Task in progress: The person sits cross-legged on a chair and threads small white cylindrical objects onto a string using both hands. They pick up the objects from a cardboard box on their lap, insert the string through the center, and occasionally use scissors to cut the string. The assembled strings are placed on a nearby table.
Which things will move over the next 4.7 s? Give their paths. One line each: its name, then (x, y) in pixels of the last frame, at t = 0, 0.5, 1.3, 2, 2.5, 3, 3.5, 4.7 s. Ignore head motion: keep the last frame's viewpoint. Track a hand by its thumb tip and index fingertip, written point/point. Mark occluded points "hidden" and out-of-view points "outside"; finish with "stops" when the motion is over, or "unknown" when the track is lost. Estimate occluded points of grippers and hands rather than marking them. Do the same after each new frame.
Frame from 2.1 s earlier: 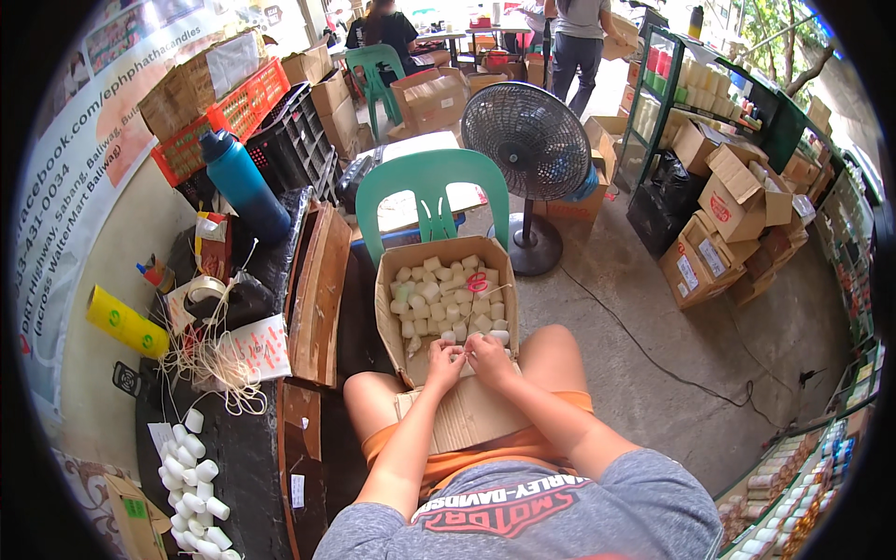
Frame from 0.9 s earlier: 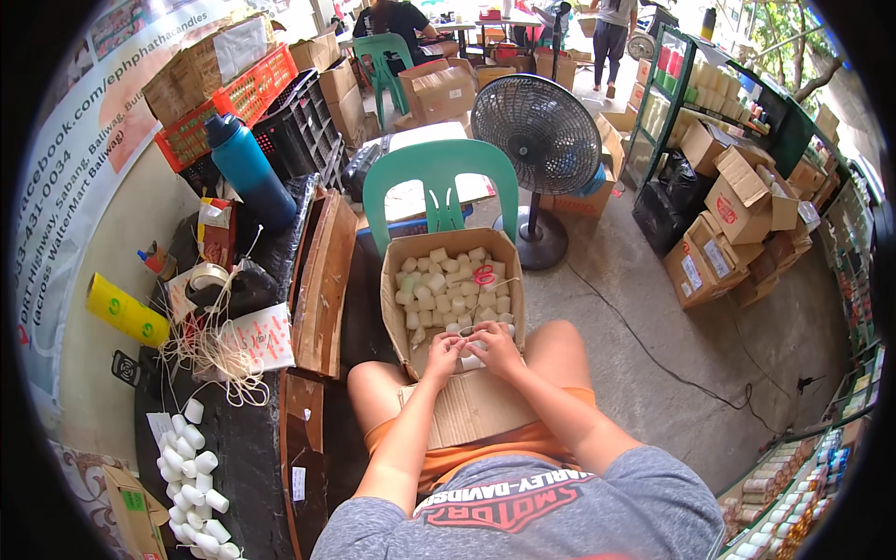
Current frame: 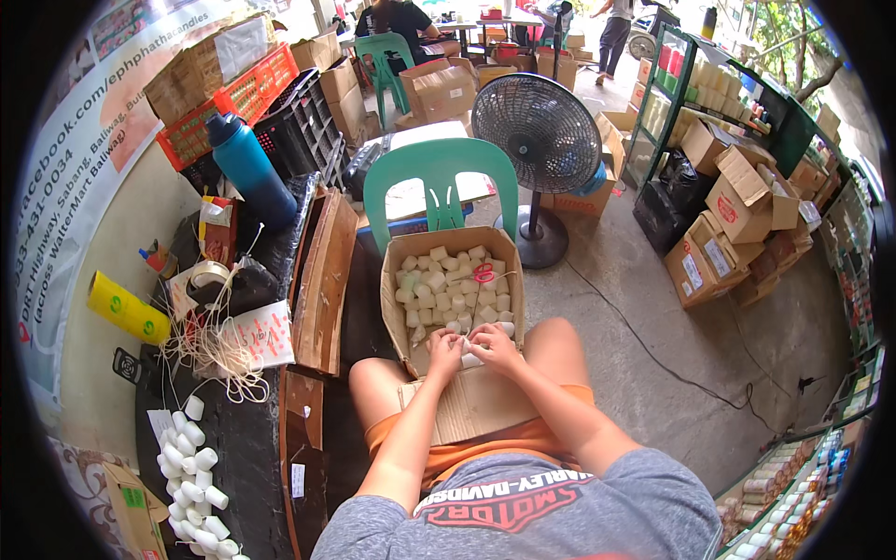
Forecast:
white string: (465, 336) (457, 338) (551, 273) (465, 340) (465, 335) (469, 335) (473, 334) (465, 337)
right hand: (470, 346)/(473, 345) (466, 365)/(461, 338) (598, 273)/(608, 247) (470, 344)/(470, 343) stops

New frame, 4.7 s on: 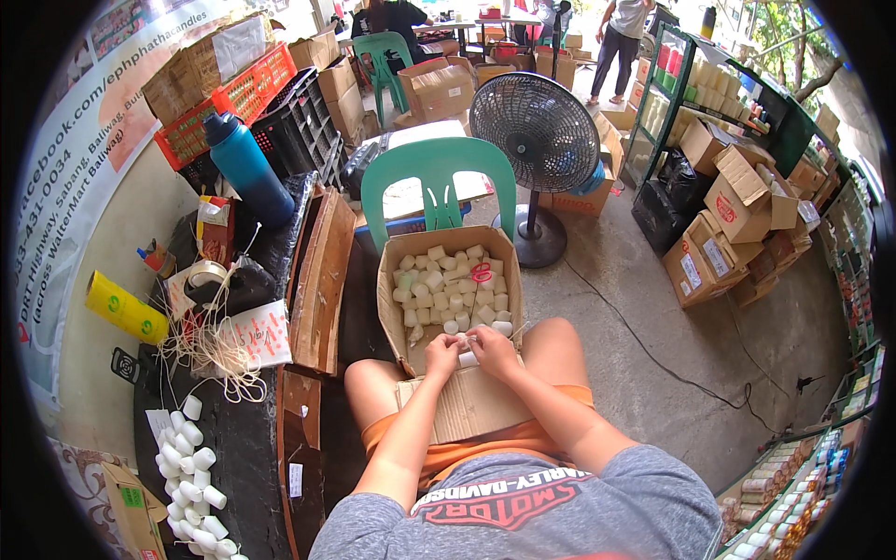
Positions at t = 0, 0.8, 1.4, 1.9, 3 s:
white string: (465, 336) (526, 329) (553, 336) (549, 274) (474, 378)
left hand: (462, 341)/(459, 341) (433, 331)/(431, 333) (432, 370)/(430, 364) (455, 334)/(454, 328) (466, 336)/(468, 334)
right hand: (474, 340)/(473, 337) (591, 328)/(588, 331) (657, 297)/(663, 288) (544, 305)/(541, 301) (467, 343)/(468, 342)

